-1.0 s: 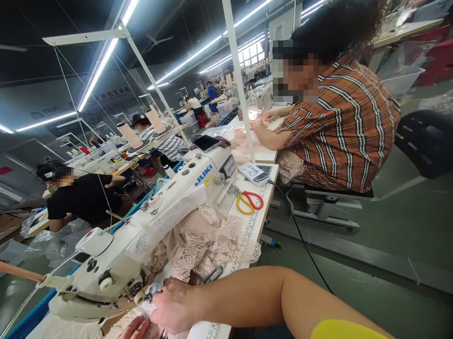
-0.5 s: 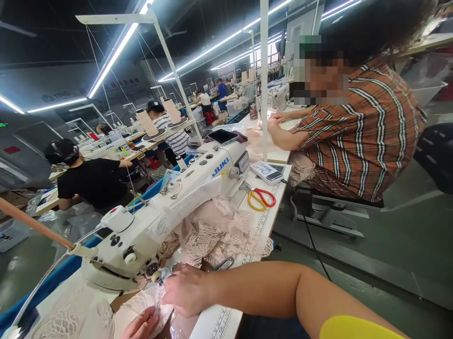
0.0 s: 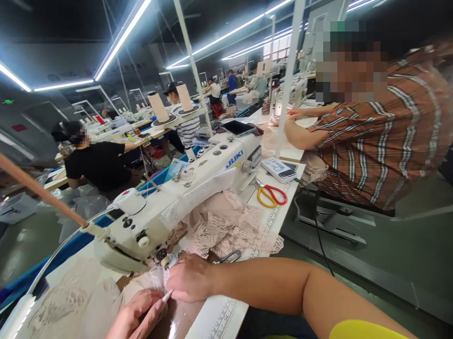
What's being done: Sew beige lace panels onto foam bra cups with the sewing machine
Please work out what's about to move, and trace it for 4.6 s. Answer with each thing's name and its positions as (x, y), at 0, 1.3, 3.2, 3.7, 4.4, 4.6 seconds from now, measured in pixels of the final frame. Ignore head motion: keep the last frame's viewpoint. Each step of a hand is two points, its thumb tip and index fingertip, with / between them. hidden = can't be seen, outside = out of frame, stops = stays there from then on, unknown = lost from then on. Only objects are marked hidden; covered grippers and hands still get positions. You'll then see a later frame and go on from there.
foam bra cup with beige lace: (147, 290) (136, 297) (142, 301) (144, 298) (140, 295) (140, 293)
left hand: (167, 302)/(169, 312) (148, 292)/(144, 315) unknown
right hand: (172, 292)/(176, 289) (166, 299)/(167, 285) (173, 287)/(182, 292) (179, 279)/(174, 279) (183, 286)/(178, 291) (182, 284)/(176, 287)

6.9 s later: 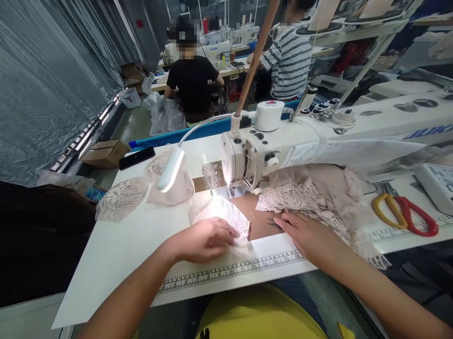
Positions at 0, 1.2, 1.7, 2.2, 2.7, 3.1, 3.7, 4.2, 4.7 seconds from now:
foam bra cup with beige lace: (219, 217) (220, 249) (220, 253) (221, 258) (230, 248) (224, 225) (222, 228) (217, 220) (215, 213)
small black thread snips: (277, 223) (245, 219) (239, 222) (236, 223) (243, 216) (244, 211) (239, 209) stops
left hand: (225, 246)/(237, 246) (229, 220)/(229, 222) (230, 227)/(217, 233) (233, 230)/(220, 236) (226, 222)/(217, 229) (220, 194)/(222, 195) (230, 213)/(231, 198) (223, 205)/(229, 197) (222, 201)/(226, 189)
right hand: (299, 231)/(276, 221) (239, 220)/(231, 212) (234, 223)/(229, 222) (231, 224)/(229, 225) (237, 220)/(243, 220) (246, 215)/(239, 213) (245, 210)/(234, 200) (244, 211)/(234, 205) (239, 212)/(232, 202)

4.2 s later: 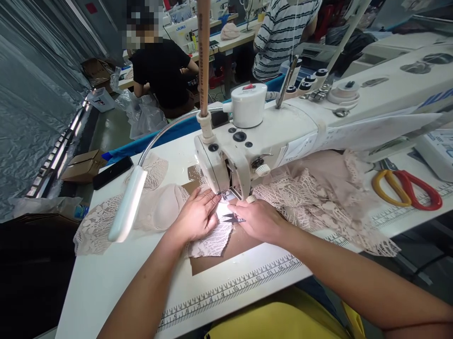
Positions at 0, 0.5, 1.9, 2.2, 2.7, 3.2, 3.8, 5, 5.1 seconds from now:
foam bra cup with beige lace: (211, 231) (206, 224) (226, 290) (230, 291) (229, 287) (254, 279) (245, 285) stops
foam bra cup with beige lace: (164, 207) (164, 207) (164, 207) (164, 207) (173, 211) (189, 253) (192, 268) (206, 272) (206, 271)
small black thread snips: (234, 218) (233, 219) (230, 227) (230, 232) (228, 259) (241, 221) (214, 227) (215, 228) (217, 230)
left hand: (214, 214)/(220, 202) (213, 209)/(216, 194) (222, 237)/(224, 240) (226, 237)/(226, 245) (185, 207)/(181, 194) (194, 222)/(194, 224) (208, 238)/(206, 228) (197, 255)/(204, 242) (187, 254)/(193, 244)
right hand: (239, 216)/(228, 209) (234, 218)/(224, 207) (229, 234)/(217, 224) (225, 237)/(221, 236) (239, 250)/(223, 250) (234, 228)/(229, 225) (208, 233)/(207, 238) (210, 235)/(212, 233) (210, 236)/(219, 241)

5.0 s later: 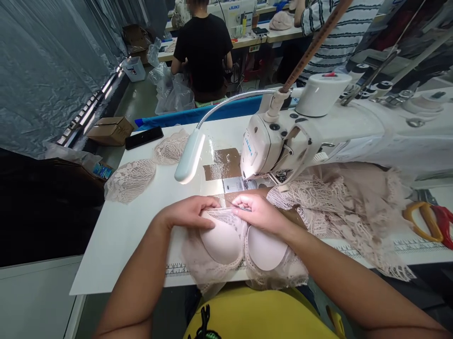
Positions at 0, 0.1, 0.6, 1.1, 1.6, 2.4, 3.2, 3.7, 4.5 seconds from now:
foam bra cup with beige lace: (270, 252) (270, 252) (270, 252) (270, 252) (270, 252) (236, 255) hidden hidden hidden
foam bra cup with beige lace: (219, 241) (219, 241) (213, 241) (213, 239) (215, 241) (184, 259) hidden hidden hidden
small black thread snips: (237, 207) (239, 209) (237, 205) (235, 203) (233, 205) (261, 219) (254, 212) (384, 256) outside
left hand: (218, 224)/(223, 217) (209, 221)/(212, 215) (225, 214)/(223, 207) (229, 209)/(230, 210) (231, 212)/(231, 214) (182, 236)/(177, 239) (150, 184)/(143, 169) (258, 228)/(258, 218) (321, 304)/(306, 313)
right hand: (231, 211)/(232, 211) (232, 212)/(238, 219) (228, 210)/(233, 215) (238, 204)/(230, 201) (231, 209)/(227, 208) (250, 221)/(249, 227) (257, 212)/(247, 204) (350, 247)/(348, 250) outside

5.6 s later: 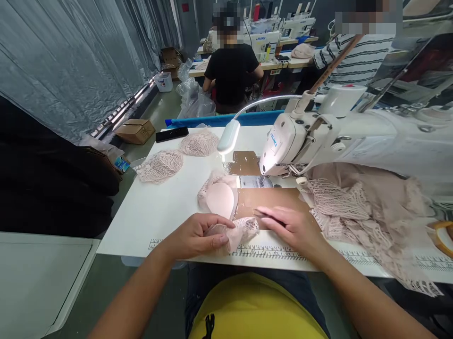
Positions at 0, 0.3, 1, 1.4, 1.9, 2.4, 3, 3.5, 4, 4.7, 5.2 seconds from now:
small black thread snips: (270, 218) (318, 218) stops
foam bra cup with beige lace: (234, 233) (263, 251) (325, 223) (267, 240) (274, 278) (268, 262) (258, 227) (256, 249) (254, 257) (254, 253) (263, 255)
left hand: (227, 238)/(233, 228) (268, 246)/(276, 247) (215, 229)/(213, 196) (215, 227)/(219, 222) (261, 283)/(262, 232) (256, 257)/(254, 265) (263, 246)/(262, 225) (246, 260)/(252, 223) (237, 271)/(241, 224) (251, 241)/(249, 246) (257, 258)/(255, 256)
right hand: (265, 219)/(256, 210) (280, 258)/(267, 226) (310, 256)/(293, 254) (315, 240)/(325, 240) (277, 289)/(278, 287) (280, 239)/(263, 231) (268, 230)/(285, 248) (264, 254)/(270, 261) (268, 263)/(270, 268) (256, 240)/(263, 250) (260, 237)/(264, 245)

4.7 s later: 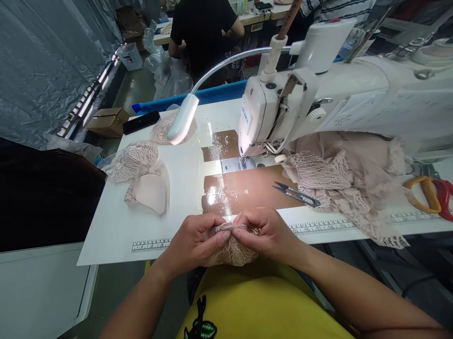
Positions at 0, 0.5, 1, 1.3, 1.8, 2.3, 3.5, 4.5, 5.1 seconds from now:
foam bra cup with beige lace: (232, 245) (242, 246) (249, 243) (246, 241) (214, 172) (228, 176) (221, 168) (189, 185) (189, 185)
foam bra cup with beige lace: (149, 191) (149, 191) (149, 191) (149, 191) (149, 191) (149, 191) (149, 191) (198, 242) (246, 248)
left hand: (228, 234)/(229, 237) (234, 251)/(235, 248) (241, 238)/(239, 234) (240, 214)/(233, 221) (234, 175)/(233, 183) (247, 183)/(251, 179) (239, 176)/(240, 162) (189, 237)/(179, 254) (227, 201)/(225, 203)
right hand: (234, 232)/(243, 240) (236, 230)/(243, 235) (247, 227)/(251, 233) (248, 213)/(252, 217) (271, 176)/(261, 181) (255, 181)/(247, 181) (258, 178)/(245, 173) (216, 279)/(199, 200) (257, 225)/(246, 222)

